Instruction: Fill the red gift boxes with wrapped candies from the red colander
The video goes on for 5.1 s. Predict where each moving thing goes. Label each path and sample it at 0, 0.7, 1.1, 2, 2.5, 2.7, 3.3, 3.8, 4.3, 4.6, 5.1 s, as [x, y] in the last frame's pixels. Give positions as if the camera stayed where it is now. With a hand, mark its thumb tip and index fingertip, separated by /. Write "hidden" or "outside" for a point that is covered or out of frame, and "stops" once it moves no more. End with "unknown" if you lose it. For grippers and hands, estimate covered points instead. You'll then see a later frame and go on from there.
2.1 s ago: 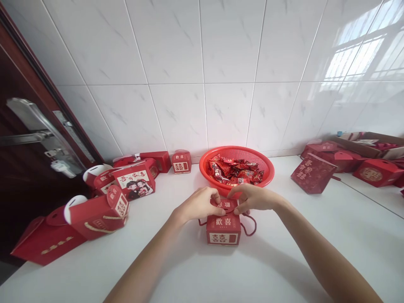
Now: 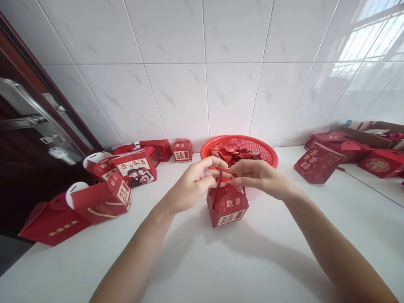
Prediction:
red gift box with red cord handles: [227, 205] hidden hidden [293, 198] [303, 169] [302, 169] [307, 170] [312, 172] [319, 165] [328, 164] [328, 164]
left hand: [224, 179]/[228, 171] [240, 179]/[247, 170] [249, 209]/[240, 178] [255, 217]/[243, 175] unknown
right hand: [234, 181]/[228, 177] [231, 187]/[241, 194] [238, 187]/[246, 192] [298, 164]/[300, 167] [307, 152]/[308, 153] [311, 150]/[311, 151] [312, 150]/[312, 151] [283, 172]/[283, 174] [287, 171]/[288, 173] [290, 170]/[290, 168] [275, 155]/[274, 156]

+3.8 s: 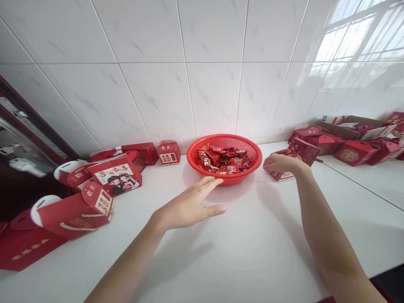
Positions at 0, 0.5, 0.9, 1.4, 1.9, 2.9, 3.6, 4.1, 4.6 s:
red gift box with red cord handles: [283, 167] [295, 160] [341, 155] stops
red gift box with gold cord handles: [77, 213] [77, 213] [77, 213] [77, 213] [129, 213] [195, 212] [191, 221] [200, 205] [202, 205]
left hand: [228, 207]/[222, 179] [227, 207]/[221, 179] [220, 199]/[215, 174] unknown
right hand: [267, 168]/[267, 170] [271, 167]/[273, 169] [274, 165]/[274, 164] [259, 152]/[257, 153] [250, 154]/[249, 156] [204, 204]/[196, 206] [199, 223]/[203, 206] [220, 202]/[220, 192] [227, 207]/[226, 195]

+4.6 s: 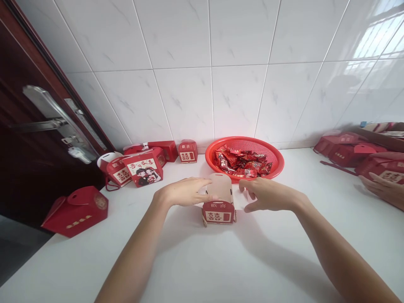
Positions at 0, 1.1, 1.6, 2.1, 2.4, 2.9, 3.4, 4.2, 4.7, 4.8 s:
bunch of red wrapped candies: hidden hidden hidden [233, 161] [225, 157] [223, 157] [225, 153] [228, 152] [229, 155] [229, 155]
left hand: [220, 197]/[213, 184] [221, 228]/[217, 175] [228, 201]/[224, 166] [226, 184]/[227, 165] [226, 169]/[223, 153] [225, 162]/[227, 157] [226, 155]/[226, 148] [228, 157]/[228, 153] stops
right hand: [245, 210]/[244, 197] [252, 163]/[253, 164] [244, 170]/[236, 162] [235, 163]/[237, 163] [229, 156]/[229, 156] [229, 150]/[227, 150] [234, 146]/[233, 145] [230, 147]/[229, 150] [228, 148]/[231, 154] [227, 148]/[231, 154]

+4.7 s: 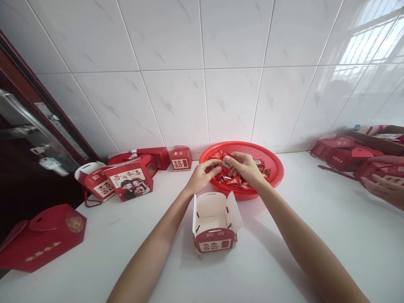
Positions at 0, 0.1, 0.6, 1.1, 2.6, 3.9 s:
left hand: [224, 167]/[225, 161] [224, 166]/[225, 162] [220, 162]/[224, 161] [222, 165]/[226, 164] [220, 163]/[221, 164] [219, 164]/[218, 156]
right hand: [224, 156]/[227, 163] [223, 157]/[228, 163] [226, 158]/[228, 161] [222, 162]/[224, 163] [225, 159]/[227, 163] [221, 167]/[220, 155]

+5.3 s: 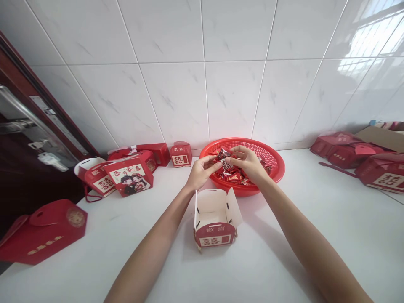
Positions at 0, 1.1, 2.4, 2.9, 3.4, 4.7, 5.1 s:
left hand: [224, 163]/[222, 158] [221, 159]/[220, 162] [220, 159]/[217, 164] [221, 160]/[216, 166] [219, 159]/[209, 167] stops
right hand: [225, 159]/[230, 154] [236, 172]/[230, 167] [243, 152]/[246, 146] [244, 159]/[247, 152] [243, 172]/[235, 173] [249, 147]/[249, 146] [251, 146]/[252, 143]

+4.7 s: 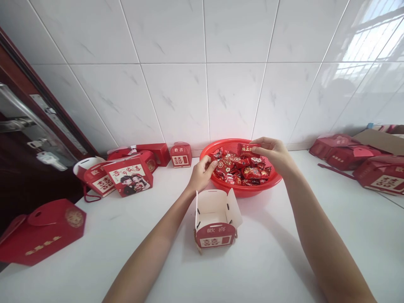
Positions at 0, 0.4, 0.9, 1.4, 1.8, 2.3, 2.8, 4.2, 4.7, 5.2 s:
left hand: [219, 161]/[210, 168] [218, 161]/[210, 168] [220, 161]/[210, 168] [220, 161]/[211, 168] [219, 161]/[211, 168] [219, 161]/[211, 168] [219, 160]/[210, 168] [219, 155]/[220, 154] [223, 159]/[224, 158] [223, 160]/[225, 165]
right hand: [250, 149]/[249, 147] [252, 148]/[253, 144] [240, 158]/[238, 158] [230, 161]/[232, 164] [228, 161]/[229, 162] [227, 164]/[226, 161] [231, 155]/[232, 153] [227, 153]/[223, 153] [232, 147]/[230, 148] [227, 150]/[226, 152]

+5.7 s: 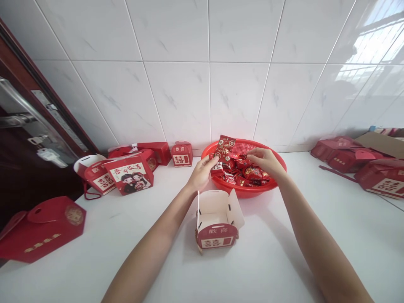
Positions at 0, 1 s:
right hand: [246, 157]/[245, 157] [253, 185]/[239, 174]

